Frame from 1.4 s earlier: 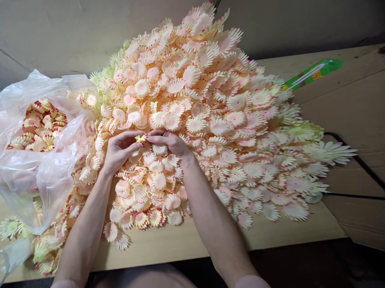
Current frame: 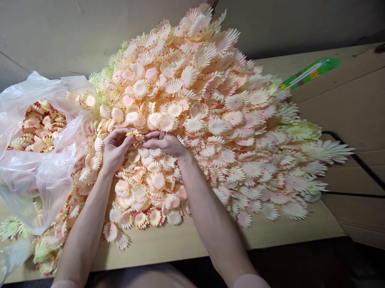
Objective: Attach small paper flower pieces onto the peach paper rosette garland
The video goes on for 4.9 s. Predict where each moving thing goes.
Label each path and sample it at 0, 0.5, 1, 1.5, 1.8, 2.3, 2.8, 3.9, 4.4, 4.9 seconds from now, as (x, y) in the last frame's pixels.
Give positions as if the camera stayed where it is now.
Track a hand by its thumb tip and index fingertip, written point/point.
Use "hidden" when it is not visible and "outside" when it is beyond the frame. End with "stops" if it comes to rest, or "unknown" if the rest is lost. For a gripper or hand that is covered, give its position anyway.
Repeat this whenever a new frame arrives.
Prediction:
small stack of yellow red-tipped paper flowers: (135, 135) (140, 139) stops
left hand: (133, 138)/(130, 134) (141, 145)/(139, 137) (137, 140)/(133, 139) (138, 141)/(138, 141) (140, 142)/(140, 141) (142, 142)/(142, 140) (142, 142)/(142, 141) (142, 142)/(142, 142) (135, 137)/(136, 140) (136, 138)/(135, 135)

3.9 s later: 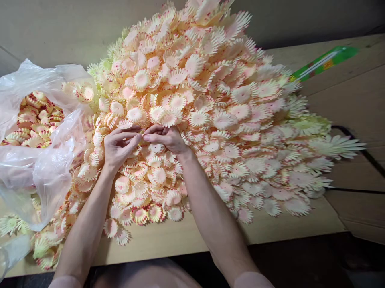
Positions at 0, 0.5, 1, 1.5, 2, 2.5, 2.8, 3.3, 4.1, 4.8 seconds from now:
left hand: (142, 137)/(143, 136) (135, 132)/(136, 135) (136, 133)/(135, 130) (142, 137)/(140, 140) (138, 137)/(141, 135) (133, 140)/(139, 140) (139, 135)/(141, 134) (144, 136)/(142, 134) (144, 137)/(141, 136) (143, 138)/(142, 138)
right hand: (145, 139)/(145, 138) (147, 138)/(148, 137) (147, 137)/(147, 136) (146, 134)/(146, 137) (145, 132)/(147, 135) (146, 130)/(149, 135) (146, 131)/(148, 135) (147, 130)/(153, 141) (146, 135)/(151, 146) (145, 141)/(145, 142)

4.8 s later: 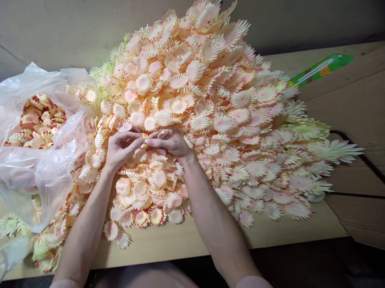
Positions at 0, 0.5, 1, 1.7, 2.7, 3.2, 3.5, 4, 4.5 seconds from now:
small stack of yellow red-tipped paper flowers: (145, 139) (146, 139) (146, 141) (136, 137) (143, 138) (143, 140) (142, 139) (134, 134) (138, 133)
left hand: (145, 140)/(144, 140) (146, 141)/(144, 140) (147, 142)/(144, 143) (135, 133)/(133, 136) (138, 137)/(142, 136) (145, 142)/(143, 133) (146, 149)/(146, 131) (143, 142)/(136, 127) (145, 143)/(137, 126)
right hand: (146, 143)/(147, 144) (149, 142)/(147, 144) (147, 142)/(147, 146) (155, 137)/(154, 138) (149, 139)/(149, 139) (142, 139)/(149, 142) (146, 135)/(153, 136) (146, 135)/(154, 138) (149, 134)/(159, 133)

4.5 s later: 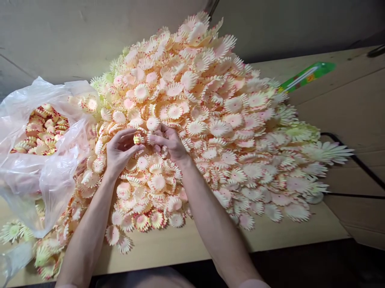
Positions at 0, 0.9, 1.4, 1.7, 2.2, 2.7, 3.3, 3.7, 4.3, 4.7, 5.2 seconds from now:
small stack of yellow red-tipped paper flowers: (138, 139) (129, 134) (136, 139) (142, 141) (142, 143) (143, 143) (144, 144) (144, 144) (129, 135) (135, 137) (142, 144)
left hand: (145, 149)/(136, 132) (133, 137)/(129, 128) (144, 150)/(135, 134) (147, 154)/(136, 126) (148, 154)/(141, 137) (146, 156)/(140, 135) (147, 155)/(142, 137) (148, 156)/(143, 134) (136, 140)/(128, 131) (141, 147)/(130, 130) (147, 154)/(142, 138)
right hand: (148, 140)/(158, 138) (150, 147)/(155, 146) (152, 145)/(158, 140) (153, 142)/(147, 141) (148, 143)/(146, 144) (149, 128)/(150, 136) (149, 142)/(147, 146) (148, 144)/(147, 145) (149, 149)/(153, 151) (151, 138)/(156, 148) (148, 142)/(146, 143)

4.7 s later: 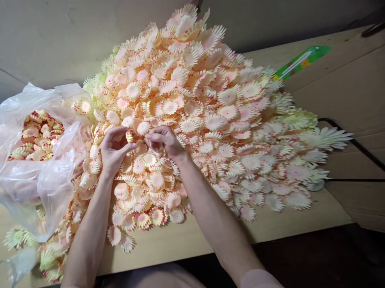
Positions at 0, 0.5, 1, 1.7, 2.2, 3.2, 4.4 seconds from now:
small stack of yellow red-tipped paper flowers: (130, 137) (137, 143) (130, 138) (126, 135) (116, 131) (140, 143) (140, 142)
left hand: (136, 146)/(125, 130) (143, 153)/(136, 137) (137, 146)/(129, 134) (132, 138)/(127, 132) (123, 136)/(118, 129) (144, 154)/(140, 137) (144, 152)/(139, 137)
right hand: (145, 137)/(151, 146) (142, 141)/(142, 142) (142, 142)/(143, 143) (148, 149)/(152, 150) (152, 145)/(153, 148) (144, 142)/(143, 143) (144, 145)/(144, 144)

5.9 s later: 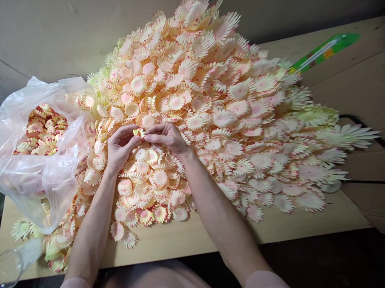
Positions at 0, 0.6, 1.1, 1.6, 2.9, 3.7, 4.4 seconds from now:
small stack of yellow red-tipped paper flowers: (138, 132) (131, 130) (135, 133) (139, 134) (134, 137) (139, 137) (135, 133)
left hand: (140, 138)/(137, 128) (134, 133)/(133, 126) (134, 136)/(137, 130) (140, 138)/(139, 130) (137, 141)/(132, 134) (143, 143)/(137, 135) (138, 140)/(131, 130)
right hand: (146, 139)/(146, 139) (148, 140)/(150, 140) (155, 139)/(155, 140) (144, 138)/(147, 140) (148, 138)/(153, 141) (141, 136)/(150, 145) (147, 135)/(154, 133)

